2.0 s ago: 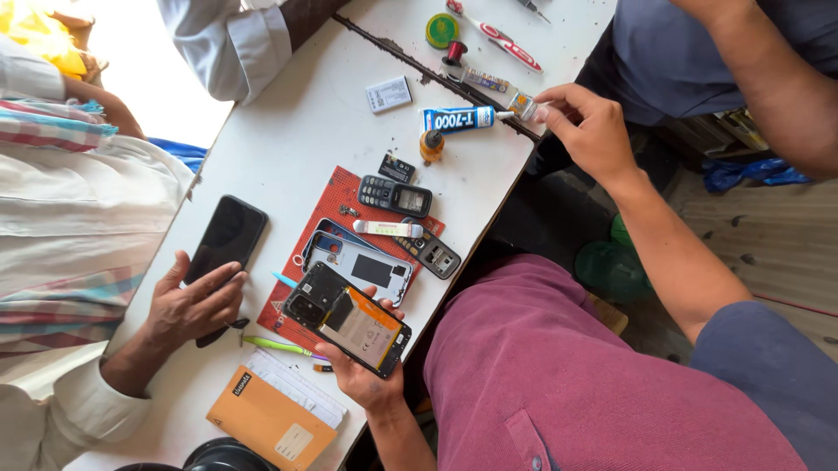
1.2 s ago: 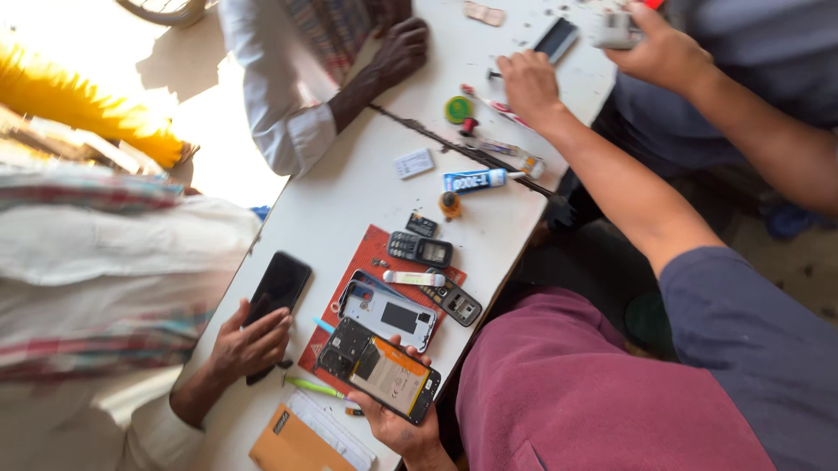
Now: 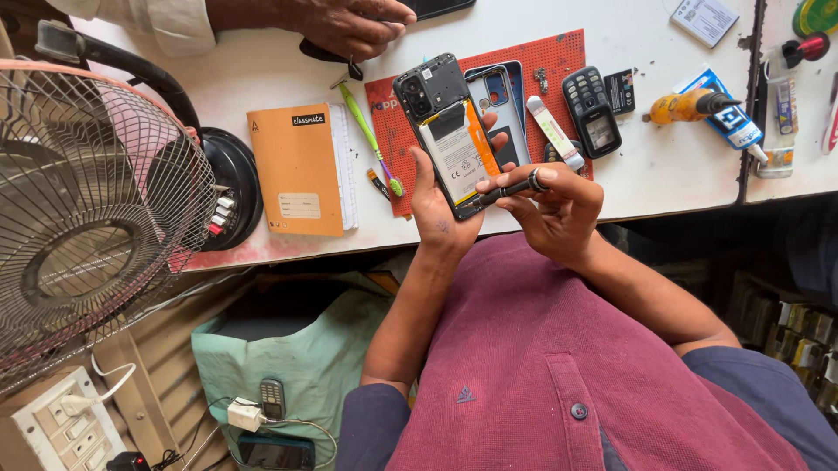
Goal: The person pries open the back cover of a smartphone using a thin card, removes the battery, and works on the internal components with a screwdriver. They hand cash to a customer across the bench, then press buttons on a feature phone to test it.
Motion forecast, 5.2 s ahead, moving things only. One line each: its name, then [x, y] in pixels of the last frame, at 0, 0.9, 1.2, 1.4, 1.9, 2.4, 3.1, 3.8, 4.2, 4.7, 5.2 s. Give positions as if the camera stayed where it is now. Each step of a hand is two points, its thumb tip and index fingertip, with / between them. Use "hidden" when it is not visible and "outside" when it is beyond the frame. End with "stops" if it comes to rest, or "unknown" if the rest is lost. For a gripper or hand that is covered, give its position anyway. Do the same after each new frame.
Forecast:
opened smartphone with exposed battery: [449, 136] [454, 130] [452, 130] [450, 133] [446, 131] [443, 129] [444, 130] [446, 129] [447, 123] stops
small black screwdriver: [511, 190] [510, 180] [499, 187] [492, 190] [487, 180] [485, 176] [477, 183] [483, 177] [480, 165] [485, 155] [482, 152]
left hand: [406, 150]/[461, 111] [410, 140]/[465, 102] [411, 142]/[463, 107] [414, 140]/[466, 106] [411, 133]/[460, 102] [408, 135]/[450, 103] [408, 135]/[448, 103] [410, 133]/[452, 104] [408, 128]/[453, 95] [408, 123]/[454, 91] [405, 123]/[447, 91]
right hand: [505, 201]/[543, 170] [504, 193]/[542, 164] [493, 206]/[532, 181] [467, 205]/[513, 187] [463, 191]/[493, 165] [465, 189]/[492, 160] [475, 183]/[483, 168] [482, 188]/[489, 164] [489, 170]/[489, 147] [490, 162]/[492, 130] [493, 152]/[490, 119]

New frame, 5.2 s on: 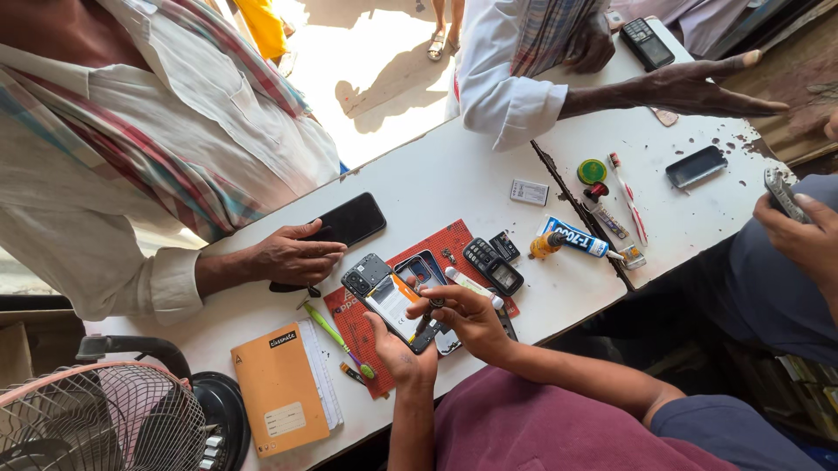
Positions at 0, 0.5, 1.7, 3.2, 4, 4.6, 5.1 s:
opened smartphone with exposed battery: [392, 304] [391, 304] [403, 320] [407, 310] stops
small black screwdriver: [426, 319] [430, 317] [440, 308] [455, 330] [456, 332] [454, 330] [450, 325]
left hand: [363, 316]/[390, 282] [366, 316]/[395, 279] [372, 331]/[412, 299] [378, 323]/[420, 290] [385, 320]/[422, 290] stops
right hand: [436, 316]/[424, 293] [447, 306]/[438, 285] [453, 305]/[445, 291] [461, 345]/[474, 317] [456, 342]/[466, 321] [464, 327]/[471, 314] [466, 323]/[468, 307]

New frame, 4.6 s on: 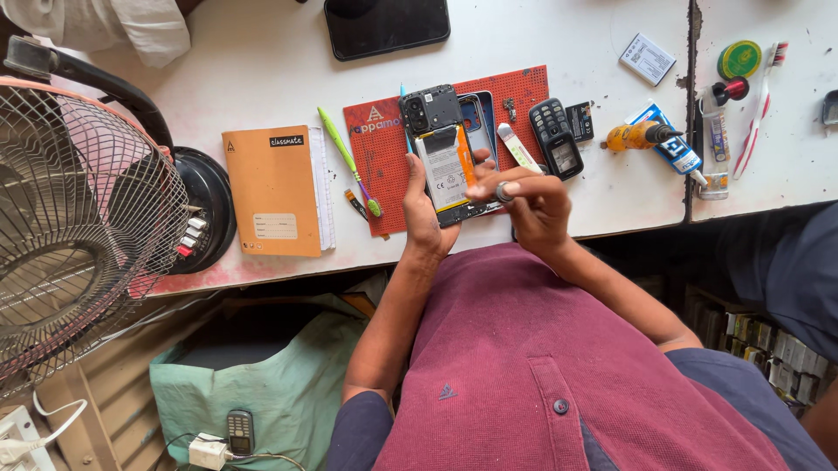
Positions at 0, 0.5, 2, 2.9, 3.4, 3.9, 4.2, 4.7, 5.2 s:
opened smartphone with exposed battery: [445, 154] [444, 154] [423, 160] [461, 158] stops
small black screwdriver: [491, 198] [490, 191] [503, 127] [496, 130] stops
folded olive-green banknote: hidden hidden [327, 72] [346, 84] [526, 224] [537, 260] [541, 273] [548, 295] [548, 295]
wooden cash drawer: hidden hidden hidden hidden hidden hidden [568, 268] [588, 285] [588, 285]
left hand: [406, 158]/[458, 138] [405, 156]/[456, 136] [400, 162]/[424, 152] [440, 154]/[422, 149] [395, 212]/[392, 197] [389, 218]/[376, 197] [383, 210]/[368, 186] [378, 208]/[366, 185] [407, 227]/[403, 209]
right hand: [496, 197]/[514, 187] [502, 194]/[513, 177] [500, 142]/[504, 112] [344, 66]/[356, 53] [541, 208]/[539, 202] [540, 255]/[547, 250] [543, 332]/[549, 326] [557, 289]/[568, 277] [545, 259]/[557, 250]

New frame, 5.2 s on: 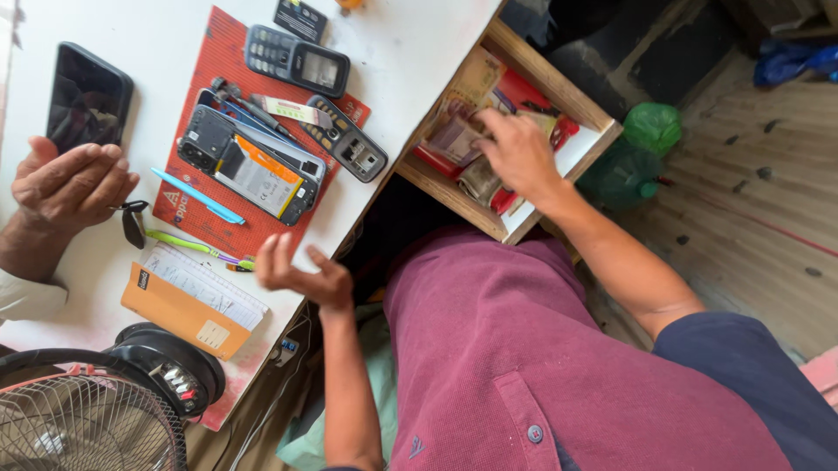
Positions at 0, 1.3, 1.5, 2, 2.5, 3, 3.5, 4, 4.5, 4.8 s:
bunch of purple and teal banknotes: [456, 137] [336, 199] [371, 247] [362, 255] [365, 248] stops
left hand: [313, 238]/[290, 232] [305, 188]/[298, 188] [368, 232]/[362, 223] [373, 258]/[336, 243] [382, 247]/[342, 227] [383, 244]/[347, 226] [384, 241]/[344, 221] [387, 241]/[353, 221] stops
right hand: [471, 137]/[475, 118] [403, 141]/[387, 101] [398, 147]/[390, 127] [560, 212]/[576, 179] [474, 132]/[467, 94] [422, 41]/[410, 32] [411, 51]/[413, 9] [473, 100]/[473, 92] [503, 131]/[486, 125] [469, 68]/[473, 45]

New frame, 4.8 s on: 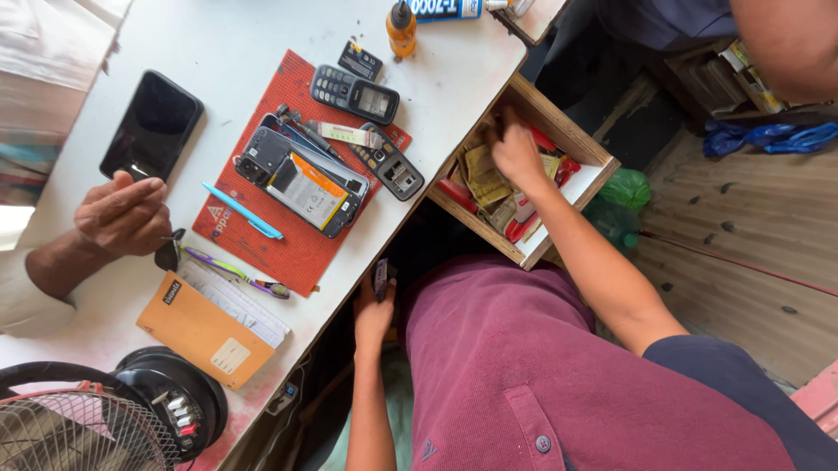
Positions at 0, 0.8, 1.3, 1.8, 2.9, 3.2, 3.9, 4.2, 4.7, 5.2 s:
small black screwdriver: [310, 133] [310, 133] [310, 133] [310, 133] [310, 133] [310, 133] [310, 133] [310, 133] [310, 133] [306, 117]
bunch of purple and teal banknotes: [381, 277] [380, 285] [379, 279] [386, 292] [396, 232] [239, 254] [170, 257] [145, 261] outside outside
left hand: [394, 277]/[366, 258] [394, 272]/[367, 252] [395, 270]/[368, 251] [404, 286]/[374, 263] [391, 211]/[385, 190] [248, 236]/[235, 224] [177, 247]/[158, 246] [160, 263]/[161, 253] [319, 225]/[304, 220] [349, 199]/[323, 191]
right hand: [483, 118]/[486, 101] [453, 126]/[449, 91] [443, 103]/[439, 71] [465, 125]/[464, 110] [561, 226]/[581, 205] [539, 210]/[537, 200] [473, 171]/[457, 153] [481, 169]/[466, 164] [415, 182]/[402, 171] [329, 128]/[305, 90]

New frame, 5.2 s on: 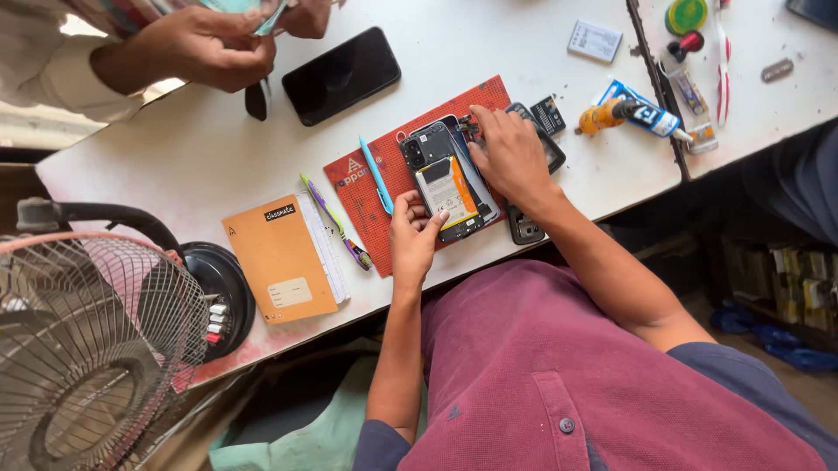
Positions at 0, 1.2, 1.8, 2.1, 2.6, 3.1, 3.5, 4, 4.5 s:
opened smartphone with exposed battery: [440, 182] [390, 208] [383, 205] [376, 213] [374, 208] [425, 173] stops
small black screwdriver: [471, 131] [499, 93] [471, 121] [492, 115] [505, 120] [512, 203] [501, 209] [489, 220] [460, 225]
left hand: [445, 210]/[424, 190] [387, 242]/[366, 212] [381, 245]/[360, 203] [369, 246]/[371, 196] [343, 242]/[374, 185] [388, 198]/[424, 152] [391, 196]/[429, 152] [389, 195]/[424, 155] [373, 190]/[406, 157]
right hand: [469, 145]/[471, 106] [489, 108]/[484, 69] [466, 134]/[459, 96] [471, 137]/[469, 102] [507, 140]/[501, 104] [512, 205]/[541, 182] [498, 218]/[522, 195] [485, 231]/[505, 212] [449, 231]/[451, 222]

